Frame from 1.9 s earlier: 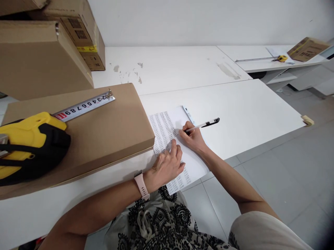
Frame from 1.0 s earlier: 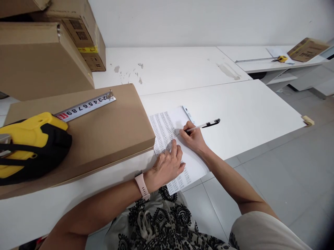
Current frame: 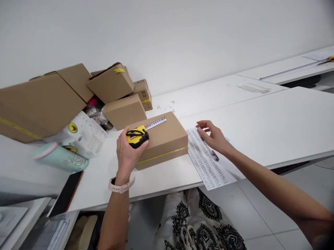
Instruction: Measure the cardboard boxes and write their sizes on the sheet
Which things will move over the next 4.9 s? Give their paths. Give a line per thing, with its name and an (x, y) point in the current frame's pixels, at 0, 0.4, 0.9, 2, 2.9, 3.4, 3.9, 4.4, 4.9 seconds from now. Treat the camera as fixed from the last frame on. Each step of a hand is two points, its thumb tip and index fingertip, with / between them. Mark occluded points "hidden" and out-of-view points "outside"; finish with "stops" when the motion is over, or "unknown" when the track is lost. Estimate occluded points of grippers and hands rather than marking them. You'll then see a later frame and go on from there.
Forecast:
yellow and black tape measure: (137, 136) (140, 129) (146, 127) (93, 150) (80, 152) (180, 219) (184, 216) (183, 220) (188, 221)
left hand: (146, 140)/(128, 127) (138, 119)/(136, 123) (154, 116)/(147, 123) (93, 139)/(96, 144) (79, 141)/(86, 146) (162, 242)/(183, 199) (165, 204)/(186, 195) (171, 215)/(188, 194) (176, 221)/(189, 191)
right hand: (198, 129)/(197, 124) (187, 117)/(181, 115) (177, 103)/(170, 109) (153, 113)/(156, 122) (156, 119)/(154, 118) (152, 122)/(142, 123) (157, 117)/(149, 114) (155, 119)/(150, 119) (154, 118)/(149, 118)

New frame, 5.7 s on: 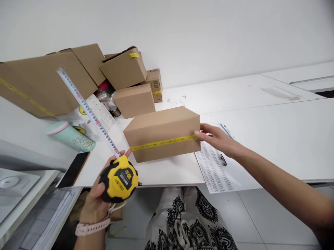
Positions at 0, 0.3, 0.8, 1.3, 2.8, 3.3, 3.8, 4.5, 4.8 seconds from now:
yellow and black tape measure: (120, 179) (118, 165) (173, 206) (171, 205) (147, 172) (147, 139) (147, 109) stops
plain cardboard box with yellow tape stripe: (163, 134) (165, 125) (161, 121) stops
black and white pen: (221, 157) (221, 157) (221, 157) (221, 157) (221, 157) (220, 150) (241, 141) (244, 141) (244, 142)
left hand: (107, 178)/(117, 157) (101, 162)/(113, 145) (158, 188)/(179, 173) (155, 183)/(175, 175) (166, 163)/(150, 126) unknown
right hand: (194, 133)/(188, 126) (186, 113)/(187, 103) (177, 91)/(173, 93) (164, 100)/(166, 103) (188, 124)/(189, 129) (215, 141)/(213, 140) (225, 132)/(221, 136) (217, 139)/(223, 142) (218, 141)/(226, 145)

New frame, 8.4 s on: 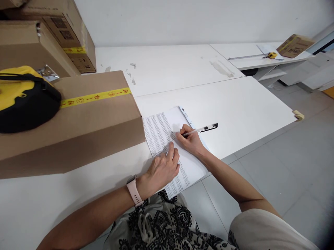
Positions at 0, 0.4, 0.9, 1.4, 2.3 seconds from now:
right hand: (176, 134)/(183, 137) (176, 134)/(183, 138) (177, 134)/(184, 137) (177, 133)/(184, 137) (179, 127)/(183, 129)

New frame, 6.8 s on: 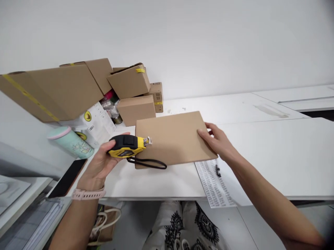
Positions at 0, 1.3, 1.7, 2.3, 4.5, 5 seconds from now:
yellow and black tape measure: (126, 146) (113, 140) (114, 140) (115, 139) hidden hidden
left hand: (117, 139)/(127, 136) (112, 130)/(115, 133) unknown
right hand: (199, 129)/(199, 125) (195, 126)/(199, 132) (196, 126)/(196, 127) (191, 127)/(191, 130) (168, 121)/(173, 123) (178, 103)/(180, 109)

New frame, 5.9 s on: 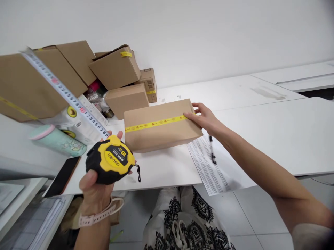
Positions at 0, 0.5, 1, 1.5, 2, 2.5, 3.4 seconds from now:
yellow and black tape measure: (111, 160) (178, 197) (176, 193) (184, 197) (183, 200) (186, 183) (168, 159)
left hand: (89, 172)/(107, 140) (168, 195)/(186, 165) (155, 178)/(182, 169) (169, 193)/(186, 163) (178, 212)/(186, 168) (195, 201)/(180, 160) (168, 166)/(171, 147)
right hand: (183, 113)/(188, 106) (175, 92)/(171, 93) (160, 99)/(163, 102) (160, 101)/(165, 103) (162, 92)/(167, 96) (187, 153)/(187, 154) (217, 141)/(215, 146)

